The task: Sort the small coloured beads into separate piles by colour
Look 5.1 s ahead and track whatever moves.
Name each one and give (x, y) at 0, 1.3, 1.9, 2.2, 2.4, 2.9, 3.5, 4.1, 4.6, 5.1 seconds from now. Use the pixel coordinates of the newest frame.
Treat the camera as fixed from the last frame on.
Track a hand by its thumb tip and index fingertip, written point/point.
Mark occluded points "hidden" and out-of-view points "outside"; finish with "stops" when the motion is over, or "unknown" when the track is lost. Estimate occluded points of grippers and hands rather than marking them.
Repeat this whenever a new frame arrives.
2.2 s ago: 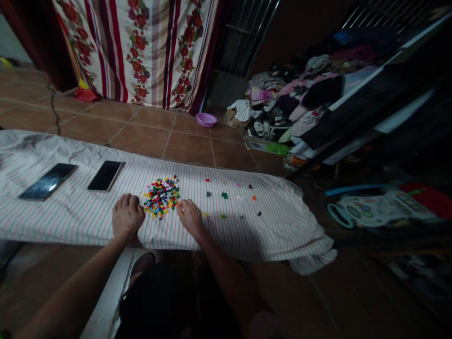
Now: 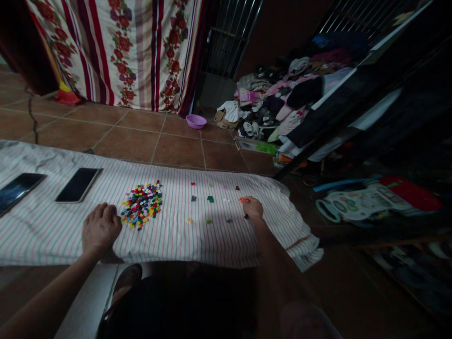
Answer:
small orange bead: hidden hidden (158, 209) (159, 209) (161, 208) (181, 205) (233, 203) (243, 201) stops
right hand: (247, 202)/(242, 200) (184, 204)/(180, 204) (162, 210)/(160, 208) (162, 209)/(161, 208) (164, 210)/(162, 208) (183, 208)/(180, 206) (235, 205)/(232, 203) (247, 204)/(244, 203) (244, 200)/(242, 199) (194, 197)/(190, 198)

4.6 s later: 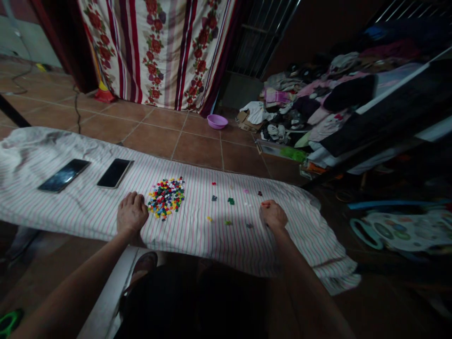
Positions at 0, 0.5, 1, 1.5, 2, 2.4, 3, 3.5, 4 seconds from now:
small dark brown bead: hidden hidden hidden (174, 197) (174, 198) (179, 196) (236, 196) (262, 195) (262, 194)
right hand: (266, 207)/(263, 205) (214, 197)/(210, 197) (179, 198)/(177, 196) (179, 200)/(175, 199) (177, 200)/(175, 199) (181, 198)/(180, 199) (236, 199)/(233, 197) (264, 199)/(261, 197) (265, 196)/(261, 195)

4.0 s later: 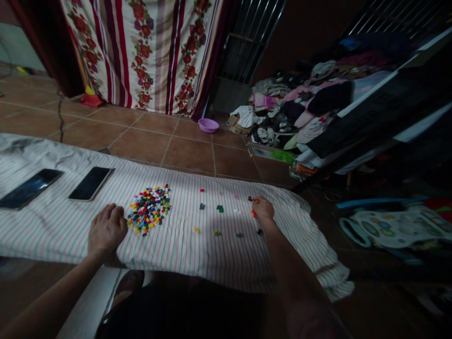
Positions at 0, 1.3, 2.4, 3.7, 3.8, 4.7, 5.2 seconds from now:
small cream bead: hidden hidden (160, 205) (171, 226) (179, 227) (237, 231) (230, 205)
right hand: (256, 202)/(252, 200) (224, 203)/(221, 203) (167, 204)/(167, 205) (178, 226)/(173, 224) (186, 229)/(181, 226) (238, 234)/(232, 227) (230, 207)/(227, 204)

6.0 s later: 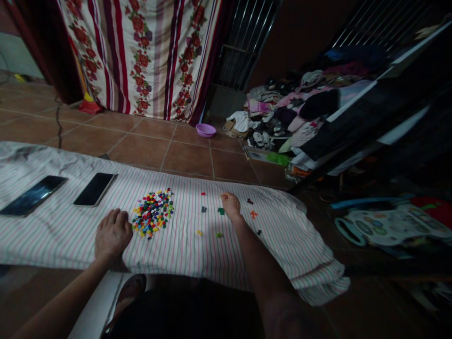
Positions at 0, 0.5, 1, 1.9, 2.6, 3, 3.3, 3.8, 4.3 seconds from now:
small red bead: hidden hidden hidden (165, 212) (193, 197) (205, 194) stops
right hand: (224, 198)/(220, 197) (221, 198)/(217, 197) (176, 209)/(173, 208) (167, 213)/(166, 215) (195, 200)/(190, 198) (207, 197)/(204, 195) (206, 196)/(205, 191) stops

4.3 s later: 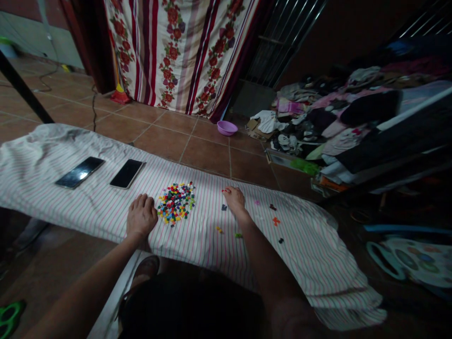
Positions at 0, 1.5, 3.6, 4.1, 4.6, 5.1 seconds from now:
small dark brown bead: hidden (191, 199) (273, 207) (272, 206) hidden hidden
right hand: (225, 192)/(224, 190) (192, 204)/(189, 201) (276, 208)/(273, 207) (275, 207)/(272, 205) (237, 203)/(232, 201) (188, 206)/(182, 203)

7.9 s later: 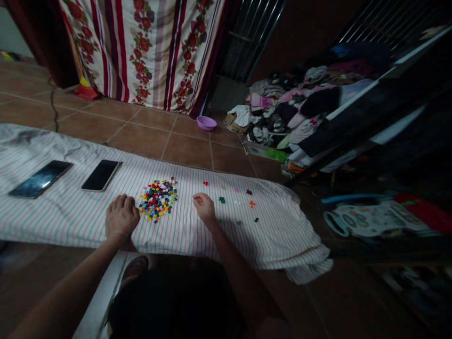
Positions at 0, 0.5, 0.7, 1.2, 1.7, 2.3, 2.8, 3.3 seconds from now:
small dark grey bead: (194, 198) (207, 199) (208, 198) (207, 199) hidden hidden hidden hidden
small light green bead: hidden hidden hidden hidden hidden (176, 195) (177, 195) (191, 198)
right hand: (196, 201)/(192, 198) (210, 204)/(207, 198) (210, 203)/(206, 196) (210, 203)/(205, 198) (196, 199)/(191, 198) (177, 196)/(176, 196) (179, 197)/(177, 194) (193, 203)/(189, 199)

